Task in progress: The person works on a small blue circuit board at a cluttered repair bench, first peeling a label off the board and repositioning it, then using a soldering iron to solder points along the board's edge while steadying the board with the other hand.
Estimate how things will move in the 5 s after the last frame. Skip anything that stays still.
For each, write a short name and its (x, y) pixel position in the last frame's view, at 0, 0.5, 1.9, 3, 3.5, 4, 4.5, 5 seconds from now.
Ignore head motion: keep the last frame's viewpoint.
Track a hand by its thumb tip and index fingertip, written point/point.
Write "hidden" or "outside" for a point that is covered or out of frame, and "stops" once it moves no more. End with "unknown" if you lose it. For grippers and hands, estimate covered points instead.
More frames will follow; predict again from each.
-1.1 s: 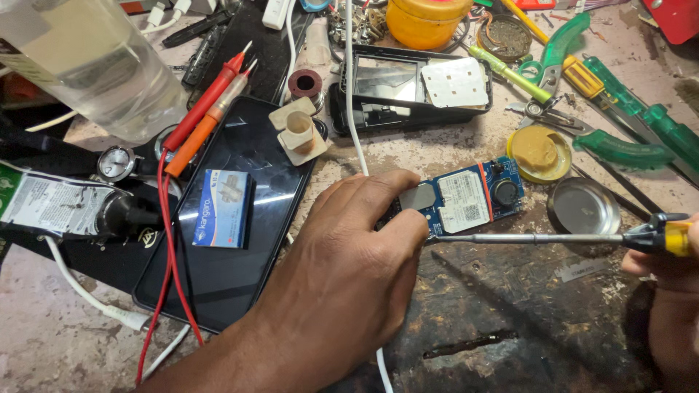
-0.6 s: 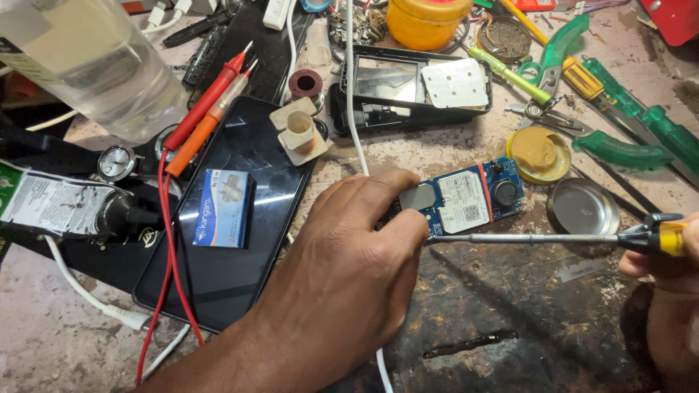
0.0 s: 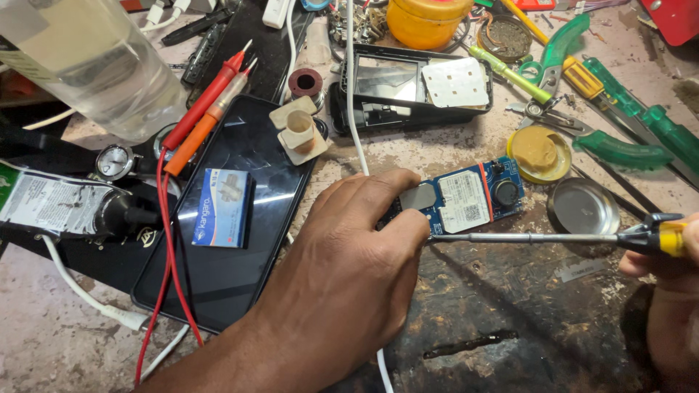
right hand: outside/(673, 255) (698, 257)/(671, 259) (695, 246)/(677, 255) outside/(671, 255) (695, 244)/(676, 255) stops

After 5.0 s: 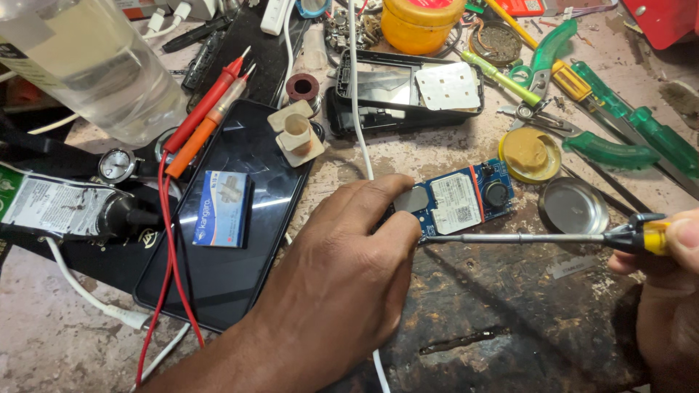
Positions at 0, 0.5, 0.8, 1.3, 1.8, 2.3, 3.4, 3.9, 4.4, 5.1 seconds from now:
yellow soldering iron: (626, 237) (623, 237) (623, 236) (634, 235) (593, 223) (526, 204) (565, 182) (601, 207) (607, 158) (570, 139)
left hand: (405, 253)/(406, 234) (404, 254)/(406, 229) (400, 253)/(405, 231) (398, 258)/(409, 221) (407, 259)/(411, 244) (432, 285)/(452, 264) (401, 253)/(396, 222) (405, 258)/(407, 223) (404, 254)/(408, 239) (402, 246)/(392, 229)
right hand: (685, 245)/(671, 258) (683, 241)/(669, 253) (683, 240)/(671, 250) (695, 238)/(674, 250) (692, 277)/(678, 252) (515, 335)/(536, 298) (517, 253)/(562, 240) (564, 270)/(598, 255) (532, 258)/(601, 210) (478, 241)/(549, 187)

